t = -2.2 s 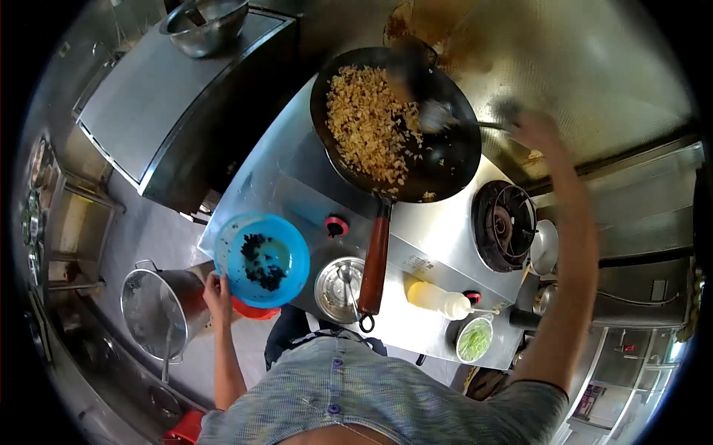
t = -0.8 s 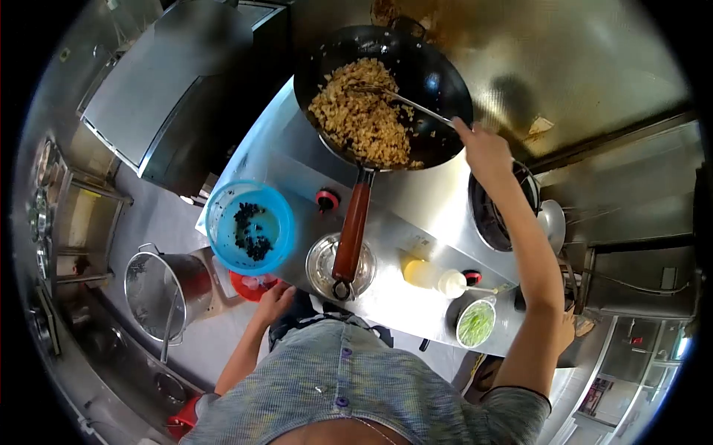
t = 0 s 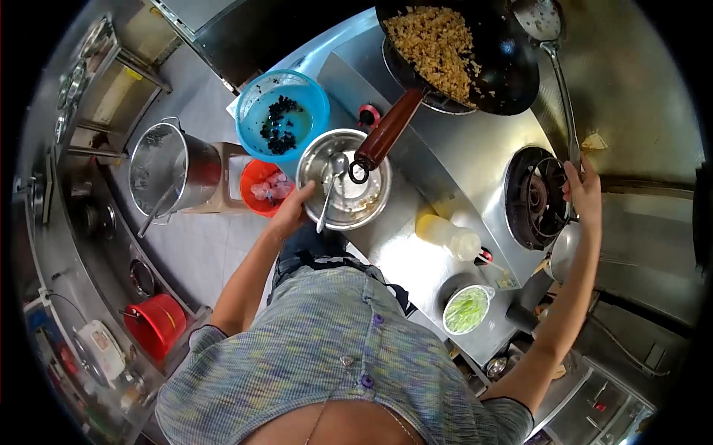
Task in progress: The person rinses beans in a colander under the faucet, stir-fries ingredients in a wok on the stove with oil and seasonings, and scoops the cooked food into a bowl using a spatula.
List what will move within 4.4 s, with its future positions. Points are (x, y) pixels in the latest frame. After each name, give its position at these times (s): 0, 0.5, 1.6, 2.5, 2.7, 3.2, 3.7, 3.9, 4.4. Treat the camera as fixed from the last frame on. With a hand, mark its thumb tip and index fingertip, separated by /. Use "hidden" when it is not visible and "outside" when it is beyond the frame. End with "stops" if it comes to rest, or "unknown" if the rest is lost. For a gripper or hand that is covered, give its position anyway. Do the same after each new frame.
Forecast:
long metal spatula: (564, 95) (504, 79) (520, 41) (495, 91) (495, 91) (495, 91) (493, 80) (504, 95) (488, 44)
small steel bowl: (343, 179) (243, 105) outside outside outside (281, 6) outside outside outside
small metal spoon: (331, 190) (226, 106) hidden outside outside (229, 5) outside outside outside
left hand: (310, 183)/(320, 184) (223, 121)/(233, 112) outside outside outside (238, 15)/(251, 10) outside outside outside
right hand: (569, 164)/(576, 153) (570, 86)/(576, 90) (551, 94)/(558, 82) (474, 164)/(480, 169) (375, 157)/(383, 154) (363, 119)/(364, 132) (519, 131)/(529, 132) (543, 125)/(547, 123) (512, 95)/(521, 90)

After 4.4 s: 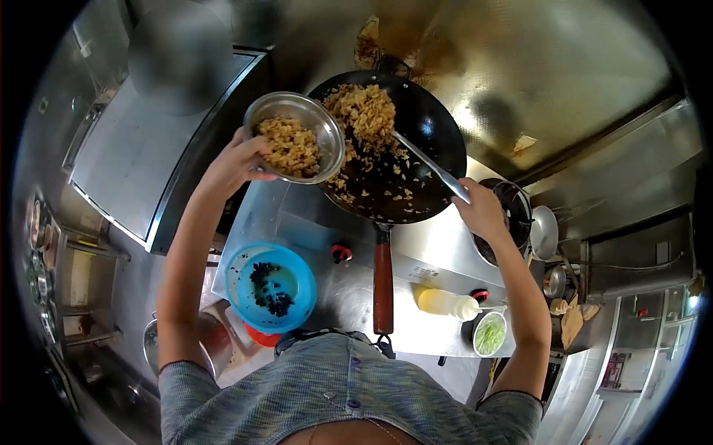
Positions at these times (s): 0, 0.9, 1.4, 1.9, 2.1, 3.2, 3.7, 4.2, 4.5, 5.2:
long metal spatula: (418, 155) (426, 159) (445, 156) (490, 163) (459, 206) (394, 150) (456, 160) (495, 165) (492, 157) (486, 141)
small steel bowl: (294, 138) (276, 126) (332, 141) (361, 128) (277, 137) (262, 154) (371, 136) (348, 157) (245, 258) (446, 260)
small metal spoon: (219, 199) (236, 163) hidden hidden hidden (210, 201) (209, 251) (212, 294) (215, 315) (366, 283)
left hand: (266, 144)/(267, 130) (249, 141)/(258, 138) (310, 141)/(309, 137) (324, 138)/(327, 135) (241, 157)/(252, 149) (220, 178)/(232, 173) (340, 139)/(342, 140) (302, 176)/(311, 173) (219, 290)/(227, 275) (430, 272)/(421, 252)
right hand: (456, 199)/(461, 186) (465, 184)/(467, 178) (484, 212)/(491, 192) (533, 200)/(535, 189) (512, 205)/(514, 200) (424, 187)/(430, 181) (507, 224)/(513, 206) (548, 194)/(549, 177) (509, 160)/(524, 158) (512, 133)/(517, 129)

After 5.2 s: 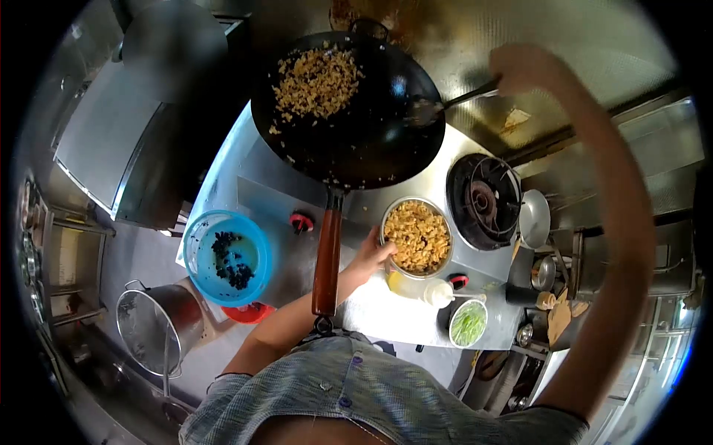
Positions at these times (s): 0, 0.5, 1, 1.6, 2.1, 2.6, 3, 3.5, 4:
long metal spatula: (462, 99) (385, 60) (397, 30) (422, 78) (359, 114) (476, 169) (489, 249) (483, 244) (494, 186)
small steel bowl: (417, 237) (420, 206) stops
small metal spoon: (319, 257) (410, 239) stops
left hand: (394, 248)/(388, 226) (375, 239)/(365, 219) (232, 285)/(242, 288) (229, 269)/(240, 272) (213, 256)/(223, 257) (267, 269)/(276, 270) (385, 252)/(388, 251) (398, 227)/(395, 229) (396, 254)/(396, 257)
right hand: (493, 90)/(500, 86) (444, 58)/(446, 51) (442, 40)/(436, 28) (478, 85)/(481, 75) (406, 142)/(412, 140) (521, 228)/(521, 225) (522, 293)/(527, 285) (501, 293)/(510, 290) (542, 245)/(543, 238)

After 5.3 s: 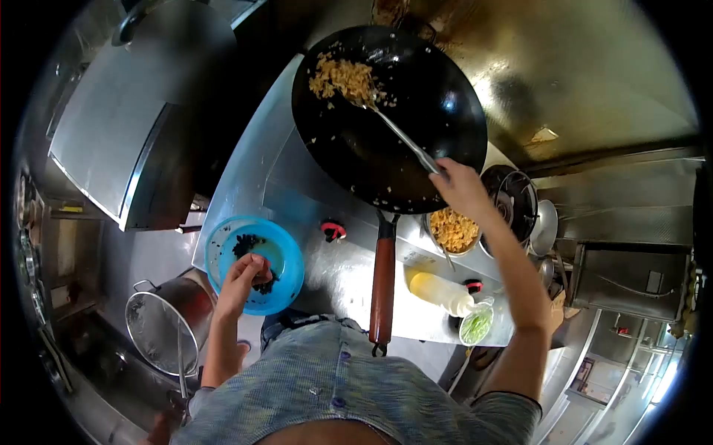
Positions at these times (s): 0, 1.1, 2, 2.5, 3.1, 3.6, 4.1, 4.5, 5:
long metal spatula: (396, 130) (521, 262) (530, 231) (448, 97) (441, 39) (407, 70) (413, 38) (433, 64) (462, 144)
left hand: (257, 258)/(264, 268) (357, 311)/(359, 312) (391, 288)/(392, 284) (212, 281)/(215, 271) (198, 252)/(201, 242) (201, 259)/(206, 251) (210, 255)/(218, 248) (218, 251)/(226, 246) (211, 257)/(219, 252)
right hand: (437, 177)/(442, 164) (527, 311)/(536, 301) (537, 288)/(540, 274) (508, 111)/(509, 101) (501, 61)/(502, 52) (486, 60)/(478, 45) (494, 52)/(475, 34) (491, 62)/(486, 59) (519, 151)/(522, 145)

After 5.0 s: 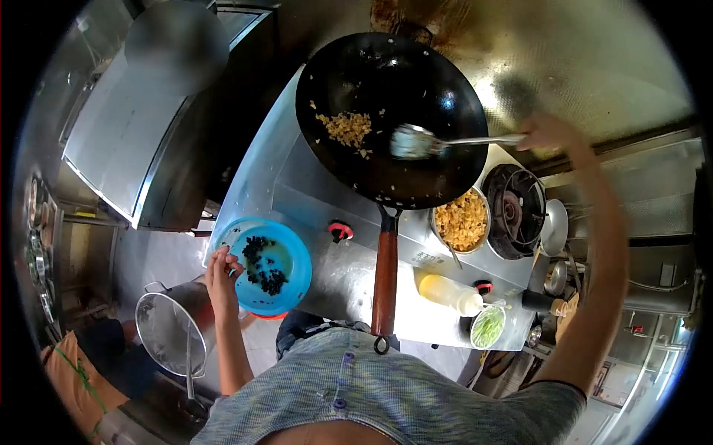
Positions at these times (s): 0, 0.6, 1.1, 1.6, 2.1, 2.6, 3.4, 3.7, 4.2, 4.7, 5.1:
long metal spatula: (462, 141) (417, 104) (534, 220) (519, 255) (529, 241) (449, 159) hidden hidden hidden hidden hidden
left hand: (219, 253)/(228, 249) (222, 261)/(230, 255) (310, 280)/(314, 277) (430, 256)/(425, 248) (422, 257)/(420, 253) (316, 324)/(309, 313) unknown
right hand: (518, 144)/(521, 139) (462, 146)/(465, 144) (553, 274)/(556, 264) (534, 303)/(541, 297) (536, 294)/(543, 283) (500, 193)/(503, 174) outside outside outside outside outside

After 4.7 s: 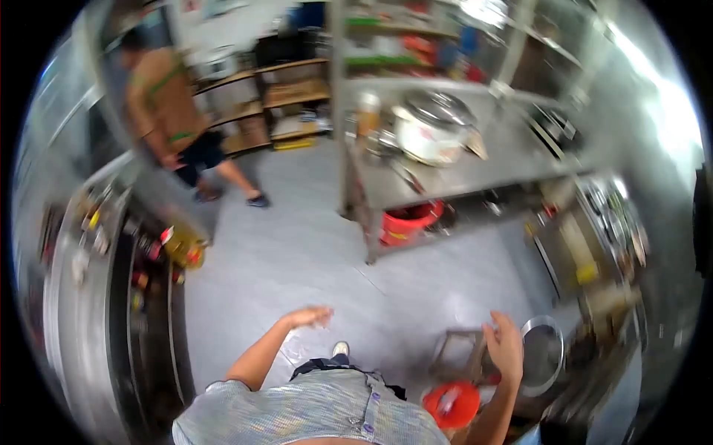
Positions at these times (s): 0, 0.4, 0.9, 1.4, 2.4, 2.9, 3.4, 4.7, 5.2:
left hand: (328, 314)/(330, 319) (439, 342)/(435, 340) outside outside outside outside unknown
right hand: (488, 330)/(495, 317) outside unknown

